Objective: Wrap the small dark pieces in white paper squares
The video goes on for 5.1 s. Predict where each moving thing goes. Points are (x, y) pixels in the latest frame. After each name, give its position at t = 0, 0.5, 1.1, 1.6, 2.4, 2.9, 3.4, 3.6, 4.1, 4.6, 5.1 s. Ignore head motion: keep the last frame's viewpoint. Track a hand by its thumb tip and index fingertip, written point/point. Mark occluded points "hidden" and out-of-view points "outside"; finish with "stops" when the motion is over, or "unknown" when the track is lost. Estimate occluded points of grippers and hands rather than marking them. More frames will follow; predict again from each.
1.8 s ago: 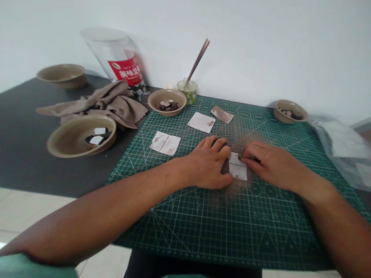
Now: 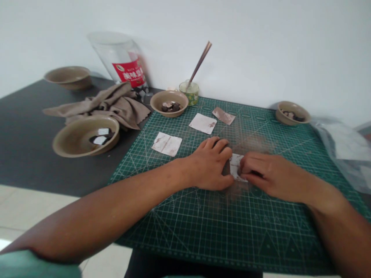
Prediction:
small dark brown flat piece: (239, 171) (231, 162) (234, 171) (240, 157) (236, 169) (237, 156) (233, 165) (240, 168) (232, 161) (241, 173) (238, 156)
right hand: (241, 171)/(243, 175) (239, 168)/(239, 170) (239, 171)/(242, 175) (241, 165)/(244, 168) (240, 169)/(241, 172) (241, 164)/(242, 167) (240, 169)/(242, 172) (239, 170)/(242, 173) (241, 167)/(242, 170) (242, 171)/(244, 175) (241, 165)/(244, 168)

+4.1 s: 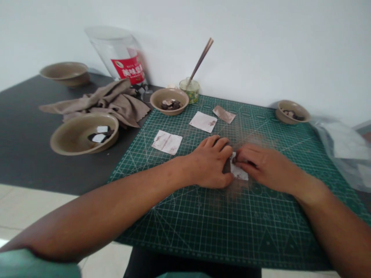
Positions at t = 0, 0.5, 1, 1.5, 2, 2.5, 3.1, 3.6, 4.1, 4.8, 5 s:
small dark brown flat piece: (234, 160) (243, 172) (240, 155) (236, 171) (243, 163) (236, 161) (236, 162) (240, 170) (238, 155) (243, 160) (237, 159)

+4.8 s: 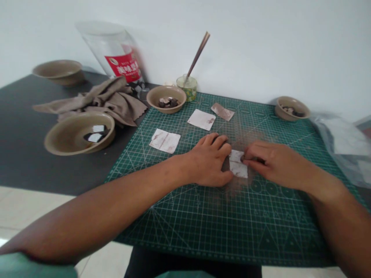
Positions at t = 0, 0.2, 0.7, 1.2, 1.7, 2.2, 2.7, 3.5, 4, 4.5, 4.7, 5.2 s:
small dark brown flat piece: (242, 158) (237, 157) (244, 165) (237, 157) (241, 170) (244, 155) (233, 164) (243, 165) (236, 157) (239, 173) (246, 153) (253, 144)
left hand: (232, 174)/(230, 154) (233, 174)/(229, 154) (232, 175)/(230, 154) (233, 175)/(230, 154) (232, 175)/(230, 154) (232, 174)/(230, 155) (233, 175)/(229, 154) (232, 175)/(230, 154) (232, 174)/(230, 154) (233, 175)/(230, 155) (240, 173)/(237, 151) (254, 151)/(255, 142)
right hand: (244, 166)/(246, 170) (244, 165)/(243, 168) (243, 166)/(246, 170) (244, 164)/(247, 167) (244, 168)/(246, 172) (244, 163)/(249, 167) (242, 166)/(242, 169) (243, 167)/(248, 170) (244, 165)/(247, 169) (243, 173)/(246, 176) (247, 158)/(251, 161) (263, 142)/(259, 144)

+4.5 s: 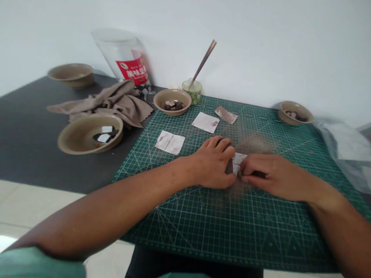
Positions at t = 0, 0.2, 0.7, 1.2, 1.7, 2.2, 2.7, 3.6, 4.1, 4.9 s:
small dark brown flat piece: (240, 175) (247, 155) (254, 146) (255, 148) (256, 152) (255, 153) (262, 149) (257, 152) (259, 150) (262, 149)
left hand: (234, 176)/(231, 156) (241, 174)/(238, 153) (256, 153)/(256, 144) (257, 158)/(267, 145) (269, 158)/(253, 156) (265, 139)/(262, 146) (266, 161)/(271, 145) (257, 159)/(259, 155) (256, 159)/(261, 149) (265, 162)/(268, 147)
right hand: (244, 174)/(247, 177) (249, 159)/(252, 162) (264, 144)/(260, 146) (263, 147)/(257, 142) (267, 151)/(255, 148) (264, 153)/(252, 147) (272, 148)/(258, 141) (260, 148)/(247, 164) (268, 145)/(245, 156) (270, 143)/(250, 147)

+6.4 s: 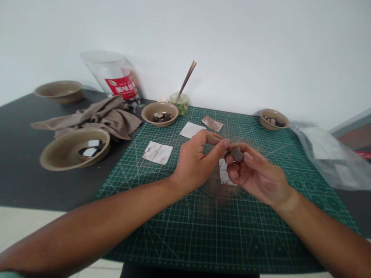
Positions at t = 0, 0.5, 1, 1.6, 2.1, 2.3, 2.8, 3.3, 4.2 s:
left hand: (227, 143)/(223, 146) (231, 156)/(235, 149) (238, 163)/(246, 152) (240, 161)/(240, 151) (240, 161)/(240, 151) (239, 155)/(238, 152) (234, 147)/(237, 152) (241, 159)/(239, 149) (238, 152)/(236, 157)
right hand: (245, 155)/(231, 150) (245, 150)/(232, 150) (245, 149)/(232, 152) (243, 148)/(238, 162) (242, 149)/(229, 149) (239, 149)/(226, 148) (239, 153)/(226, 154) (242, 149)/(229, 149) (238, 153)/(223, 152)

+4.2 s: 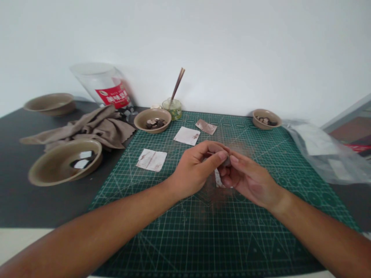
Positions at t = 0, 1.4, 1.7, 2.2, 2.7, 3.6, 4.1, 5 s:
small dark brown flat piece: (226, 161) (226, 161) (228, 160) (226, 160) (224, 161) (226, 163) (224, 159) (219, 174)
left hand: (229, 155)/(228, 160) (221, 154)/(229, 157) (226, 165)/(231, 158) (230, 168)/(230, 156) (229, 168)/(228, 158) (229, 162)/(225, 162) (221, 150)/(228, 151) (215, 184)/(217, 168)
right hand: (230, 156)/(216, 155) (231, 157)/(219, 160) (233, 155)/(219, 155) (232, 156)/(217, 157) (231, 155)/(217, 160) (228, 160)/(216, 157) (229, 157)/(218, 152) (224, 179)/(220, 180)

